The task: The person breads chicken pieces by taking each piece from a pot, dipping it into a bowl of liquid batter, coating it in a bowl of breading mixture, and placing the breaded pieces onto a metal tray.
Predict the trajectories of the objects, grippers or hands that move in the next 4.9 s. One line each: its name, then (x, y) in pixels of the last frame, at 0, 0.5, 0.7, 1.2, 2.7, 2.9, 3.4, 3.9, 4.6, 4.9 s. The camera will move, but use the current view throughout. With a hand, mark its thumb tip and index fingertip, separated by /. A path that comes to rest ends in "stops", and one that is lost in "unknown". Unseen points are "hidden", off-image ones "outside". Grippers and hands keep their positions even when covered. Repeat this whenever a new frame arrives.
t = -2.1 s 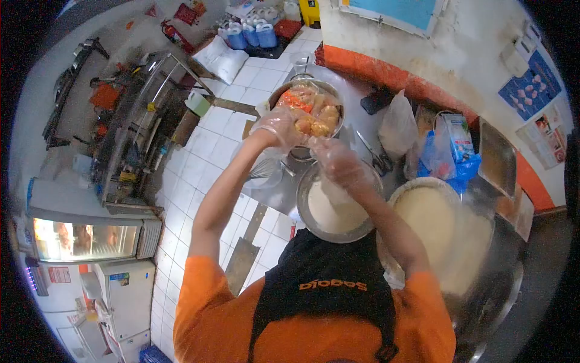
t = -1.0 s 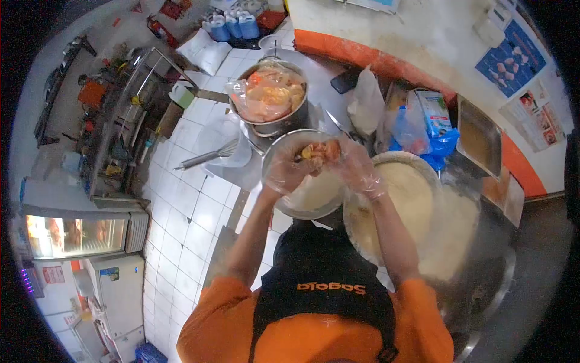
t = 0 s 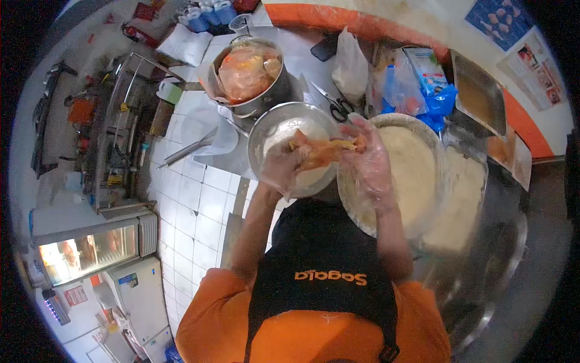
raw chicken piece: (324, 151) (290, 147) (289, 163) hidden (285, 151) (317, 153) (388, 168) (388, 170) (389, 176) (389, 178)
left hand: (309, 149)/(310, 142) (292, 158)/(285, 156) (289, 158)/(288, 153) (285, 172)/(276, 170) (276, 147)/(274, 146) (318, 145)/(315, 140) (377, 160)/(369, 152) (378, 172)/(383, 159) (366, 163)/(372, 147) (363, 162)/(367, 152)
right hand: (341, 152)/(354, 116) (405, 163)/(409, 149) (393, 172)/(403, 157) (384, 171)/(402, 143) (370, 173)/(384, 142) (377, 185)/(382, 167) (396, 186)/(409, 176) (387, 179)/(399, 174) (404, 160)/(412, 154) (399, 189)/(416, 178)

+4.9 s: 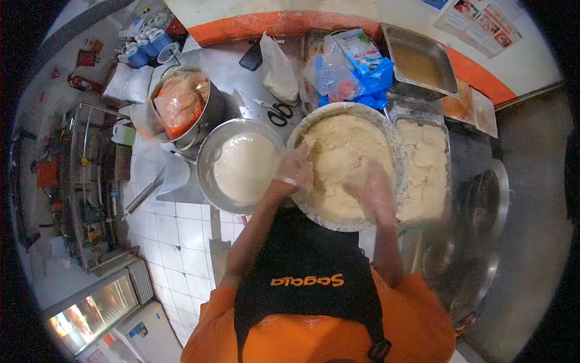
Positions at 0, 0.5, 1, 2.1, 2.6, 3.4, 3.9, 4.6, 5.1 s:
raw chicken piece: (340, 169) (342, 173) (366, 166) (432, 185) hidden hidden hidden hidden hidden
raw chicken piece: hidden hidden hidden hidden hidden (162, 91) (241, 136) (245, 167) (244, 171)
left hand: (308, 161)/(310, 150) (330, 174)/(333, 161) (312, 181)/(322, 161) (265, 180)/(265, 161) (146, 88)/(150, 79) (161, 94)/(159, 85) (231, 137)/(231, 125) (236, 162)/(229, 149) (240, 173)/(235, 155)
right hand: (352, 178)/(367, 162) (341, 184)/(351, 177) (364, 164)/(377, 160) (437, 169)/(443, 168) (445, 172)/(447, 167) (447, 181)/(449, 177) (251, 138)/(249, 131) (253, 159)/(253, 157) (253, 164)/(255, 149)

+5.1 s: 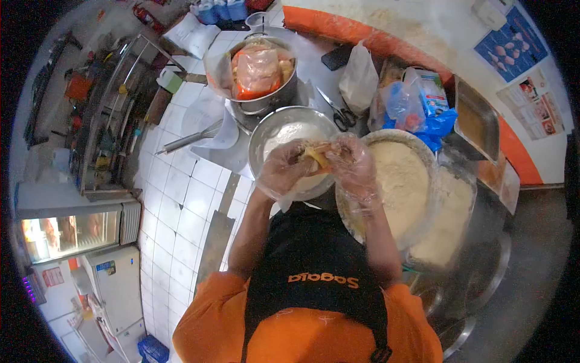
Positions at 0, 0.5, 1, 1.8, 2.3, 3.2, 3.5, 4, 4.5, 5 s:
raw chicken piece: (316, 157) (317, 162) (315, 159) (288, 151) (293, 148) (385, 171) (384, 174) (382, 180) (384, 184) (386, 187)
left hand: (315, 157)/(314, 140) (318, 163)/(310, 150) (299, 153)/(301, 144) (286, 147)/(287, 143) (279, 145)/(282, 138) (369, 170)/(364, 164) (377, 159)/(381, 152) (373, 181)/(376, 166) (368, 166)/(370, 154) (367, 177)/(370, 174)
right hand: (327, 154)/(333, 142) (324, 165)/(328, 160) (333, 164)/(339, 143) (372, 191)/(395, 152) (388, 184)/(396, 160) (382, 201)/(396, 195) (383, 192)/(394, 189) (392, 179)/(396, 168) (408, 177)/(414, 170) (379, 203)/(392, 199)

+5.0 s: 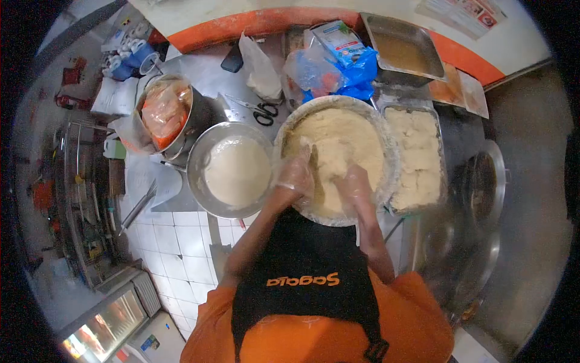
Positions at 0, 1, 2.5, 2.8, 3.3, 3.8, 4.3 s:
raw chicken piece: (332, 160) (352, 154) hidden hidden hidden hidden hidden
left hand: (307, 159)/(311, 153) (294, 183)/(299, 161) (143, 96)/(143, 94) (156, 99)/(157, 94) (146, 103)/(144, 100) (149, 105)/(148, 97) (155, 110)/(154, 104)
right hand: (331, 179)/(344, 168) (349, 143)/(353, 136) (446, 173)/(451, 166) (452, 181)/(452, 176) (441, 173)/(441, 167) (378, 135)/(377, 129) (395, 165)/(396, 159)

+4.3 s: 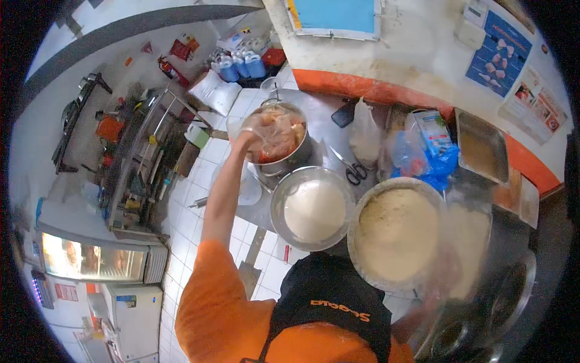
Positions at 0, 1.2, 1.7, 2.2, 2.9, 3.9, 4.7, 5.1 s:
raw chicken piece: (268, 127) (341, 208) (343, 216) (342, 221) (341, 222) (311, 216) (309, 209) (344, 207)
left hand: (265, 127)/(266, 122) (324, 198)/(326, 192) (333, 208)/(334, 200) (327, 207)/(328, 214) (332, 210)/(330, 209) (313, 213)/(311, 205) (306, 200)/(303, 194) (350, 201)/(346, 195)
right hand: (445, 250)/(447, 245) (341, 214)/(341, 210) (342, 218)/(344, 211) (340, 222)/(343, 213) (350, 207)/(346, 210) (399, 228)/(407, 217) (391, 234)/(400, 209) (384, 247)/(392, 228)

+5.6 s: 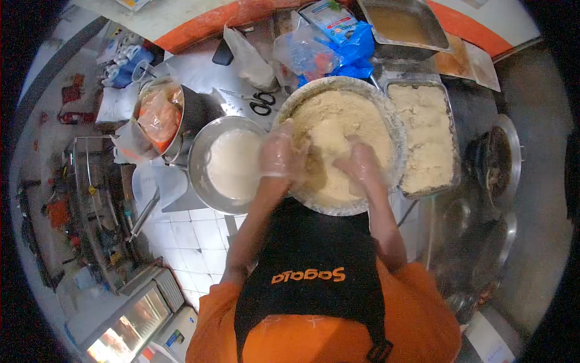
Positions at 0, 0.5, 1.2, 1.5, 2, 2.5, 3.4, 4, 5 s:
raw chicken piece: (317, 145) (328, 146) (344, 130) (340, 135) (334, 143) (350, 149) (431, 186) hidden hidden
left hand: (300, 137)/(289, 121) (315, 159)/(317, 141) (288, 153)/(288, 130) (294, 156)/(294, 130) (320, 153)/(322, 142) (293, 176)/(302, 155) (265, 171)/(259, 135) (188, 162)/(171, 135) (152, 122)/(149, 119)
right hand: (334, 160)/(347, 146) (332, 156)/(336, 151) (337, 133)/(354, 119) (340, 161)/(357, 141) (337, 163)/(346, 155) (344, 136)/(355, 143) (435, 181)/(439, 172) (428, 163)/(440, 155) (475, 186)/(485, 176)

